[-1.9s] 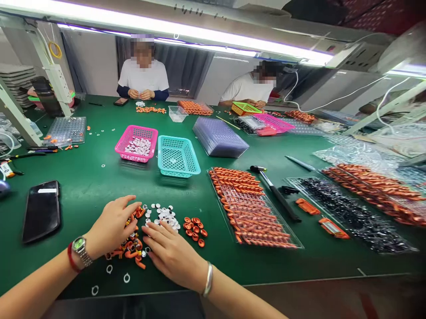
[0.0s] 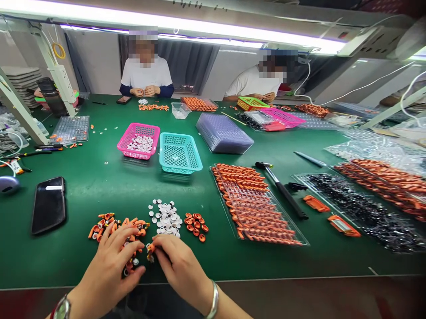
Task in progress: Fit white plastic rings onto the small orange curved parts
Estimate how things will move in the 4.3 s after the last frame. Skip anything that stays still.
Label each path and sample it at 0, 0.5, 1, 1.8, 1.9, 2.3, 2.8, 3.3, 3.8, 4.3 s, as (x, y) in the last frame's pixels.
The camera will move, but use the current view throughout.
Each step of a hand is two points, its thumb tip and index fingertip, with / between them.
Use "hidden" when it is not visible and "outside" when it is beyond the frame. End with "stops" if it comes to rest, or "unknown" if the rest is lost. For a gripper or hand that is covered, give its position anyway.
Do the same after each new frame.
orange curved earbud body: hidden hidden (164, 252) (160, 270) (158, 269) (155, 277) (160, 289) (161, 314) outside (170, 305)
orange curved earbud body: (150, 250) (151, 258) (152, 253) (161, 255) stops
left hand: (133, 257)/(143, 248) (147, 252)/(154, 252) (144, 252)/(151, 246) (145, 276)/(147, 271) (143, 277)/(146, 269) (143, 279)/(150, 281) (153, 284)/(150, 280) outside/(152, 318) outside (159, 307)/outside
right hand: (160, 249)/(150, 250) (160, 254)/(153, 257) (168, 254)/(163, 254) (162, 271)/(155, 264) (164, 272)/(152, 261) (165, 276)/(152, 266) (166, 284)/(162, 293) (166, 318)/(162, 317) outside (177, 301)/(173, 309)

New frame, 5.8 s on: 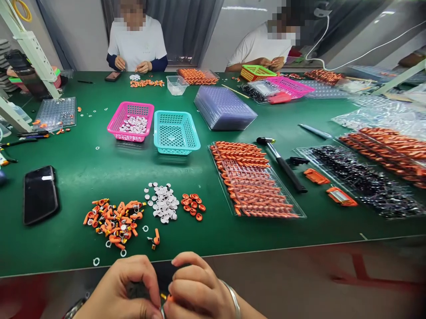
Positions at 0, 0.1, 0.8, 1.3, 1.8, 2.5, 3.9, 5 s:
orange curved earbud body: (168, 300) (168, 300) (170, 303) (170, 301) hidden hidden (200, 243) (174, 259)
small white plastic ring: hidden hidden hidden hidden hidden hidden (161, 215) (157, 253)
left hand: outside/(158, 315) outside/(158, 316) (171, 313)/(158, 318) (162, 302)/outside outside (162, 303)/outside (165, 217)/(169, 219) (154, 257)/(161, 251)
right hand: (172, 299)/(170, 313) (171, 299)/(172, 316) (177, 305)/(172, 317) (178, 308)/(169, 316) outside outside (204, 242)/(202, 247) (170, 258)/(168, 263)

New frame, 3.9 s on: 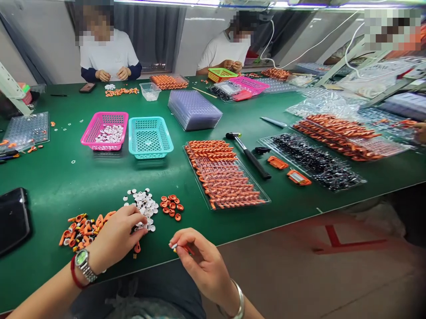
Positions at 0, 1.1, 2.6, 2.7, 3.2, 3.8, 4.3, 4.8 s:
orange curved earbud body: (176, 247) (150, 269) (150, 275) (151, 276) (160, 272) (190, 212) (188, 227) (173, 253)
small white plastic ring: (140, 225) (134, 266) (135, 275) (134, 276) (146, 270) (180, 210) (178, 225) (159, 252)
small orange cap: hidden hidden hidden hidden hidden hidden (160, 217) (151, 253)
left hand: (144, 227)/(148, 228) (132, 271)/(137, 263) (129, 281)/(129, 260) (129, 283)/(127, 268) (139, 273)/(138, 265) (163, 204)/(169, 206) (161, 219)/(163, 218) (154, 257)/(157, 250)
right hand: (179, 246)/(177, 251) (145, 270)/(143, 275) (140, 275)/(143, 281) (139, 278)/(142, 282) (150, 271)/(150, 278) (184, 209)/(184, 215) (182, 224)/(180, 230) (162, 251)/(166, 258)

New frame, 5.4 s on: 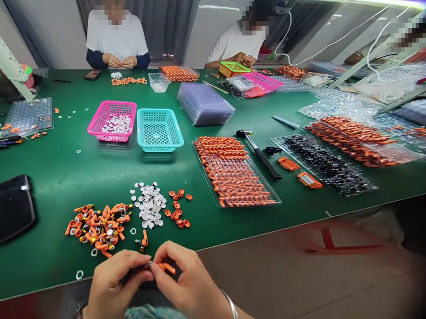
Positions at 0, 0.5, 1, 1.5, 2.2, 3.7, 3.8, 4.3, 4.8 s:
orange curved earbud body: (164, 267) (163, 267) (166, 269) (155, 277) (161, 275) (157, 283) stops
small white plastic ring: (150, 264) (152, 270) (153, 276) (149, 271) hidden hidden hidden hidden hidden
small orange cap: (146, 267) (150, 276) (151, 278) (147, 274) (149, 282) (154, 280) stops
left hand: (152, 270)/(153, 263) (152, 284)/(148, 279) (154, 283)/(149, 269) (153, 275)/(150, 272) (150, 284)/(154, 279) (143, 286)/(155, 282) (143, 290)/(154, 285) (143, 295)/(152, 286) (139, 289)/(149, 286)
right hand: (153, 265)/(157, 274) (153, 278)/(151, 275) (149, 279)/(158, 274) (150, 269)/(152, 271) (149, 285)/(149, 280) (156, 290)/(153, 273) (156, 293)/(154, 274) (156, 299)/(156, 281) (155, 292)/(155, 276)

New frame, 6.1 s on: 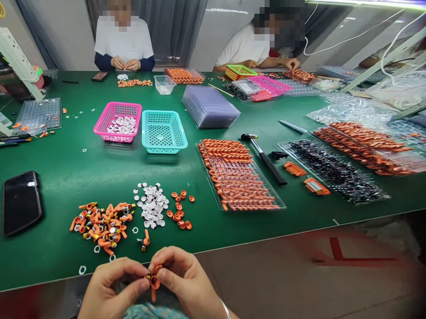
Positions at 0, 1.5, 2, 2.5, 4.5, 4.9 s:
orange curved earbud body: (154, 282) (154, 270) (153, 273) (151, 275) (153, 270) (152, 274)
small orange cap: (153, 280) (149, 270) (149, 273) (147, 275) stops
right hand: (157, 277)/(156, 267) (150, 279)/(152, 270) (150, 279)/(153, 271) (151, 282)/(153, 277) (156, 275)/(155, 272) (157, 277)/(153, 274)

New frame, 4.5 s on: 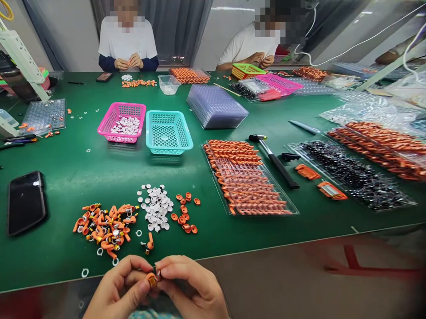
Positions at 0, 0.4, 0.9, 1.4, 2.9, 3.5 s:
left hand: (150, 280)/(154, 277) (152, 288)/(151, 294) (152, 283)/(153, 298) (153, 285)/(153, 305) (152, 283)/(147, 308) (151, 284)/(151, 308)
right hand: (160, 281)/(159, 279) (161, 283)/(157, 281) (159, 286)/(152, 286) (159, 285)/(154, 287) (156, 286)/(153, 283) (157, 290)/(152, 287)

